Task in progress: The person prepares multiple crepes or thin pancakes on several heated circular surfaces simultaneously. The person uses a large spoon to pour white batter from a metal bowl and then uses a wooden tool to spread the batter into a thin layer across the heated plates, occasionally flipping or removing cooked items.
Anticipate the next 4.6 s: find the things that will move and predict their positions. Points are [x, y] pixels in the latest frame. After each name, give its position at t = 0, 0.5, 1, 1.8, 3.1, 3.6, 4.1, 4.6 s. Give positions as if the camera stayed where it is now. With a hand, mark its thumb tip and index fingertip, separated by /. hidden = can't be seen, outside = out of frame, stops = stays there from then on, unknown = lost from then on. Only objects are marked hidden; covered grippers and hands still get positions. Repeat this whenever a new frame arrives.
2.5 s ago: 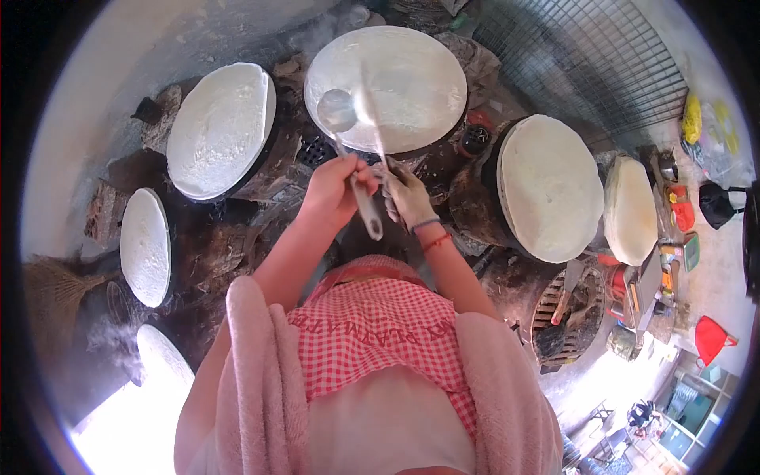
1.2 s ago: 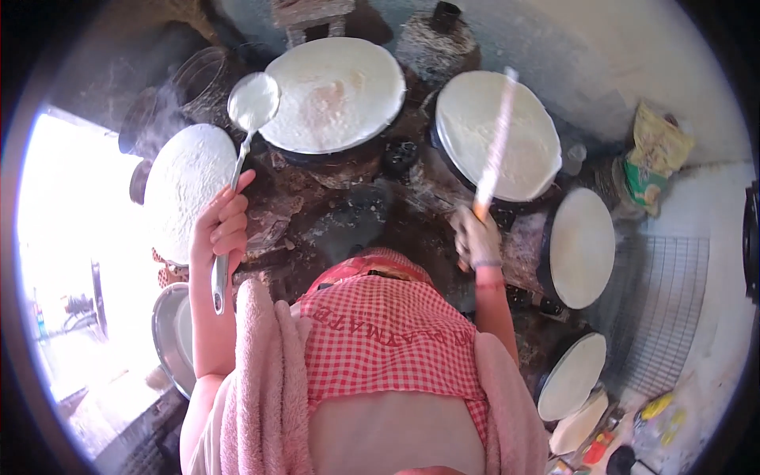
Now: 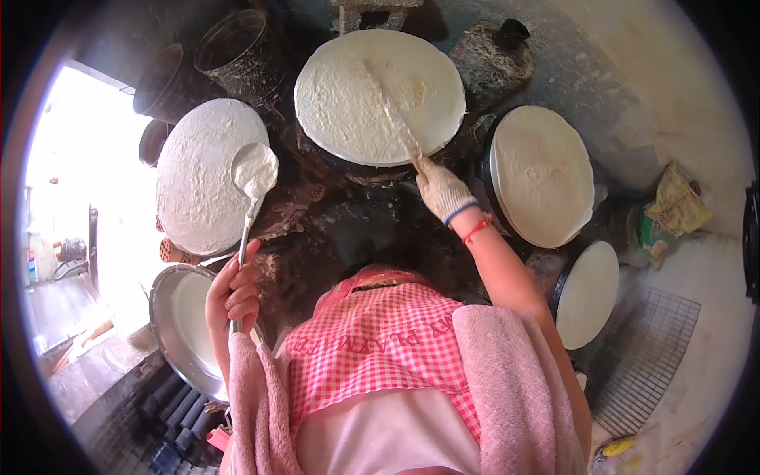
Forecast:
metal ladle: [249, 218] [256, 200] [239, 208] [235, 224] [297, 252] [508, 375] [561, 411] [571, 404]
long wooden spatula: [398, 121] [415, 121] [407, 97] [472, 35] [661, 254] outside [575, 441] [569, 439]
thin crepe with browned center: [379, 97] [379, 97] [379, 97] [382, 101] [540, 218] [569, 468] [554, 466] [551, 464]
left hand: [232, 262]/[256, 242] [233, 238]/[260, 221] [223, 247]/[244, 228] [226, 277]/[247, 244] [277, 283]/[298, 267] [488, 381]/[500, 384] [554, 421]/[553, 417] [565, 416]/[563, 412]
right hand: [420, 175]/[424, 157] [431, 155]/[424, 145] [421, 138]/[425, 131] [460, 66]/[462, 70] [605, 266]/[604, 261] outside [543, 463]/[549, 459] [550, 437]/[551, 435]

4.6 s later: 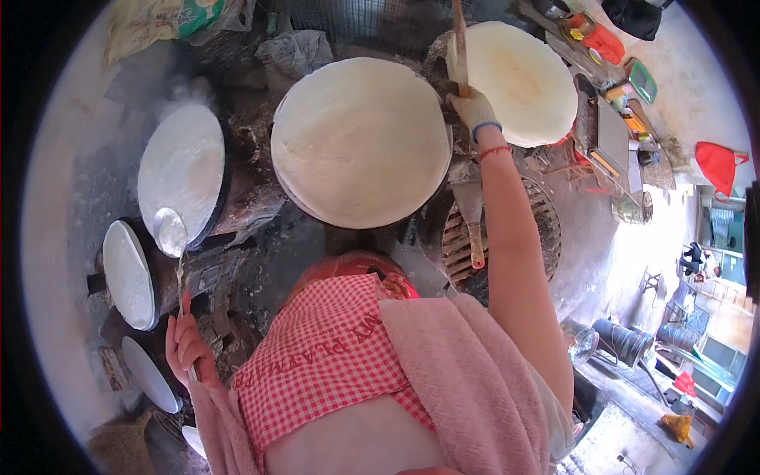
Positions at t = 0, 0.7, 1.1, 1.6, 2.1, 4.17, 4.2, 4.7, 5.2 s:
metal ladle: [180, 273] [168, 301] [187, 320] [200, 375] outside outside outside outside [213, 360]
long wooden spatula: [460, 50] [502, 30] [468, 62] [439, 92] [234, 383] outside outside [240, 424] [340, 228]
thin pale crepe: [360, 141] [378, 119] [545, 23] [508, 82] stops
left hand: [170, 319]/[187, 292] [165, 334]/[177, 315] [184, 353]/[197, 330] [207, 407]/[209, 380] outside outside outside outside [223, 383]/[232, 367]
right hand: [447, 97]/[453, 91] [476, 56]/[495, 46] outside [507, 127]/[500, 113] [280, 374]/[260, 369] [292, 470]/[295, 464] [289, 471]/[291, 467] [273, 425]/[260, 417] [379, 289]/[374, 268]

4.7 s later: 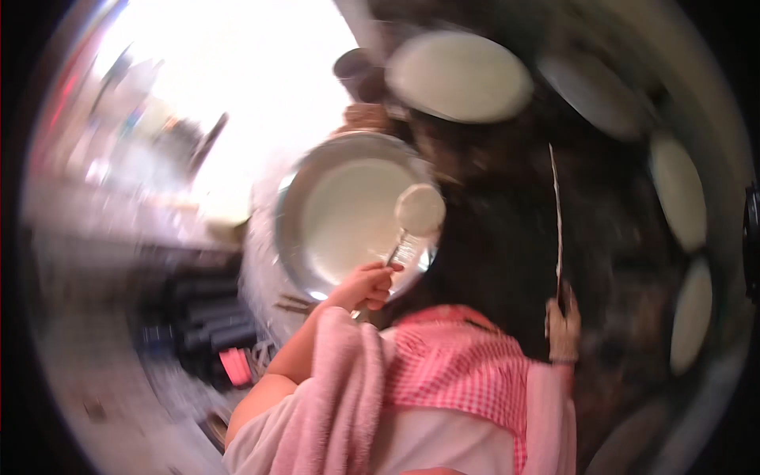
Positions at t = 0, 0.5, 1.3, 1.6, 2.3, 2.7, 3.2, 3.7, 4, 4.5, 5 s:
metal ladle: [397, 249] [672, 381] [643, 451] [662, 433] [696, 388] [711, 373] [700, 388] [706, 398] [702, 383] [714, 360] [719, 347]
long wooden spatula: [558, 232] [627, 437] [603, 467] [606, 464] [617, 466] [616, 461] [640, 451] [619, 472] [639, 444] [629, 467] [647, 445]
left hand: [391, 268]/[402, 268] [665, 381]/[659, 385] [643, 453]/[638, 454] [660, 430]/[654, 434] [694, 380]/[687, 384] [707, 371]/[702, 375] [697, 389]/[693, 391] [698, 397]/[695, 401] [694, 391]/[690, 395] [709, 364]/[706, 365] [713, 351]/[711, 352]
right hand: [552, 300]/[561, 282] [591, 449]/[597, 445] [591, 454]/[587, 457] [597, 450]/[592, 454] [611, 454]/[608, 456] [607, 454]/[602, 453] [621, 454]/[620, 453] [607, 463]/[604, 464] [617, 444]/[618, 444] [611, 464]/[612, 463] [617, 465]/[624, 462]

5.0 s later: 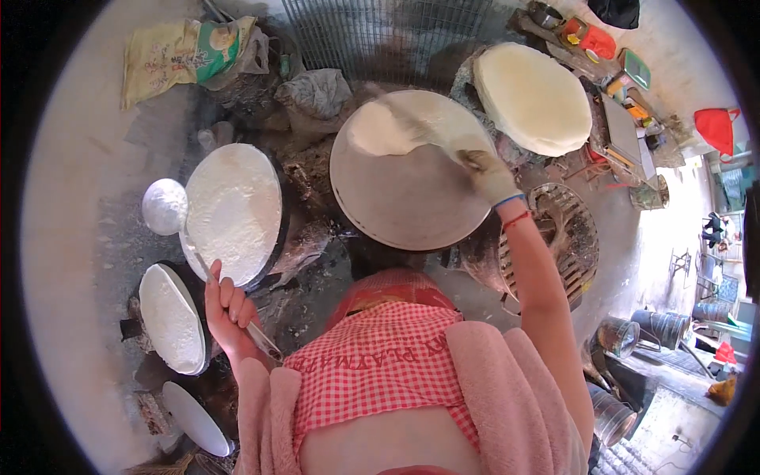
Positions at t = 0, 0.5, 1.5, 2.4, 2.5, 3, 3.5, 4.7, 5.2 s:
metal ladle: [199, 261] [250, 215] [331, 274] [216, 353] [224, 355] [297, 407] [286, 388] [441, 292] [358, 356]
long wooden spatula: [418, 127] [382, 158] [415, 234] [397, 246] [438, 251] [473, 210] [486, 213] [440, 225] [424, 251]
left hand: [214, 280]/[219, 261] [257, 236]/[264, 222] [332, 286]/[337, 256] [227, 368]/[230, 351] [237, 371]/[240, 354] [310, 420]/[311, 401] [298, 399]/[300, 382] [447, 282]/[455, 289] [358, 379]/[375, 354]
right hand: [471, 167]/[462, 153] [443, 191]/[435, 181] [405, 261]/[406, 256] [421, 291]/[432, 287] [454, 297]/[461, 295] [510, 255]/[511, 251] [490, 243]/[490, 225] [462, 259]/[455, 247] [452, 267]/[441, 250]

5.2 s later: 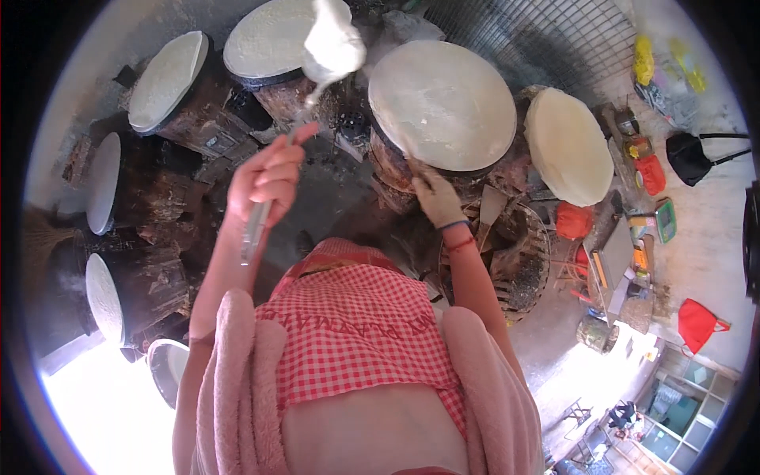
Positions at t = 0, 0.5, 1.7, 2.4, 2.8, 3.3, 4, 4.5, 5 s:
metal ladle: [303, 116] [141, 205] [92, 156] [84, 235] [85, 239] [82, 273] [80, 296] [81, 311] [79, 300]
long wooden spatula: [407, 148] [393, 149] [106, 136] [112, 146] [108, 153] [102, 159] [95, 181] [98, 183] [106, 149]
left hand: [280, 140]/[316, 129] [135, 221]/[148, 207] [91, 157]/[95, 154] [85, 239]/[89, 232] [90, 245]/[93, 238] [87, 266]/[89, 266] [85, 290]/[85, 286] [86, 303]/[86, 302] [83, 292]/[83, 292]
right hand: [417, 179]/[419, 163] [388, 212]/[400, 197] [124, 142]/[119, 134] [124, 155]/[127, 149] [118, 156]/[119, 157] [112, 154]/[115, 154] [106, 174]/[110, 175] [111, 158]/[109, 160] [111, 142]/[111, 142]

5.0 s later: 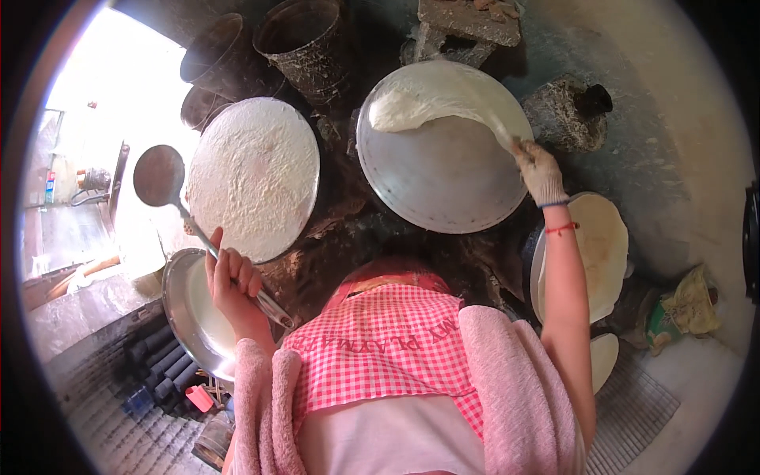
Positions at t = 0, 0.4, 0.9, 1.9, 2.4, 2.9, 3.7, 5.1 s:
metal ladle: [199, 235] [301, 151] [381, 246] [177, 276] [208, 292] [238, 302] [215, 306] [356, 256]
long wooden spatula: [499, 128] [509, 151] [467, 240] [508, 215] [485, 216] [511, 170] hidden [502, 247]
left hand: [223, 251]/[220, 226] [297, 209]/[291, 177] [356, 294]/[366, 265] [180, 292]/[188, 275] [213, 308]/[225, 293] [241, 330]/[260, 313] [228, 331]/[234, 313] [348, 266]/[376, 254]
right hand: [513, 155]/[509, 144] [514, 185]/[512, 173] [484, 307]/[491, 286] [502, 252]/[490, 257] [491, 269]/[492, 273] [506, 204]/[499, 206] [490, 219]/[486, 211] [475, 267]/[470, 251]

